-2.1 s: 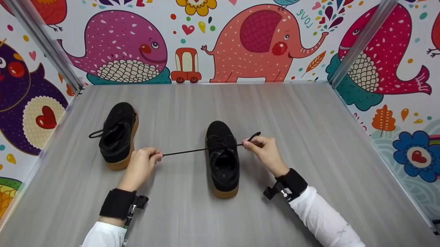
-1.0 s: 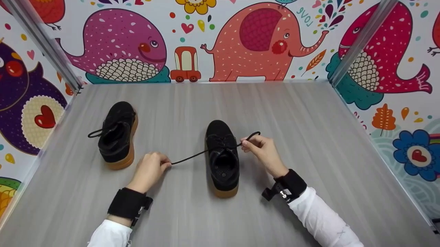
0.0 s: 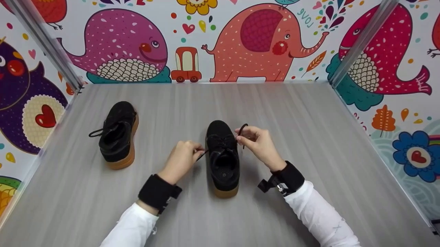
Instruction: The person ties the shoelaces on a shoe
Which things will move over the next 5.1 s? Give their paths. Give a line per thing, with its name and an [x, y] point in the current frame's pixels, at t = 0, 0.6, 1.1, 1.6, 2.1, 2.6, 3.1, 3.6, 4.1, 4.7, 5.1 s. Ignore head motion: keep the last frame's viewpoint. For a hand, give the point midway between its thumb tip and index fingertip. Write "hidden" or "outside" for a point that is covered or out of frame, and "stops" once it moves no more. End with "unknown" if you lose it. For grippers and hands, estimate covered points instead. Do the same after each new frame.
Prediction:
black shoelace: [222, 146] [223, 144] [224, 141] [226, 137] [226, 134] [227, 133] [226, 133] [225, 132] [225, 136] [225, 136] [218, 137]
left hand: [204, 154] [210, 151] [215, 145] [223, 141] [228, 138] [229, 137] [225, 135] [226, 135] [225, 136] [223, 135] [214, 132]
right hand: [236, 139] [230, 136] [229, 134] [226, 131] [223, 130] [223, 128] [223, 130] [224, 131] [223, 143] stops

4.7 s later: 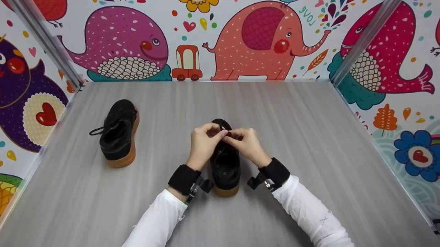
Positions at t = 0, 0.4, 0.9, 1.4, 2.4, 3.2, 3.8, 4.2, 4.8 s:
black shoelace: [225, 134] [219, 135] [215, 136] [215, 139] [219, 139] [223, 137] stops
left hand: [224, 133] [215, 131] [198, 135] [192, 144] [214, 140] [220, 137] [224, 134] stops

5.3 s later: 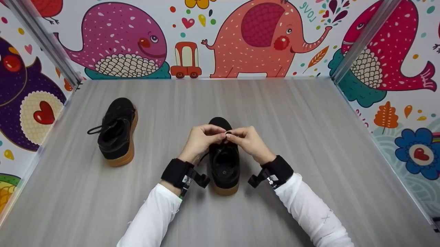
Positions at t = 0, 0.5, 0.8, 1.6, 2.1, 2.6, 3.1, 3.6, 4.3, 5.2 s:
left hand: [226, 136] [227, 137] [227, 136] [227, 140] [228, 140] [229, 139] [228, 140] [224, 141] [215, 144] [206, 149]
right hand: [224, 139] [224, 138] [227, 136] [229, 141] [228, 143] [229, 143] [230, 143] [234, 143] [241, 142] [244, 143]

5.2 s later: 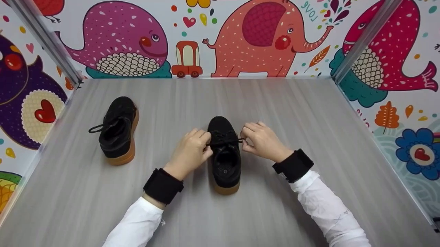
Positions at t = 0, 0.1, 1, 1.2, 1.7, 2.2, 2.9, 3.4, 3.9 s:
black sneaker with tan sole: [224, 155] [224, 155] [224, 155] [224, 155] [224, 155] [224, 155] [224, 155] [223, 156] [202, 139]
black shoelace: [225, 142] [225, 142] [224, 142] [223, 143] [223, 144] [224, 145] [224, 144] [224, 144] [203, 126]
left hand: [207, 148] [209, 148] [206, 147] [204, 148] [199, 148] [206, 152] [209, 159] [215, 158] [196, 144]
right hand: [244, 143] [243, 143] [244, 144] [246, 145] [247, 147] [245, 150] [239, 155] [236, 156] [215, 140]

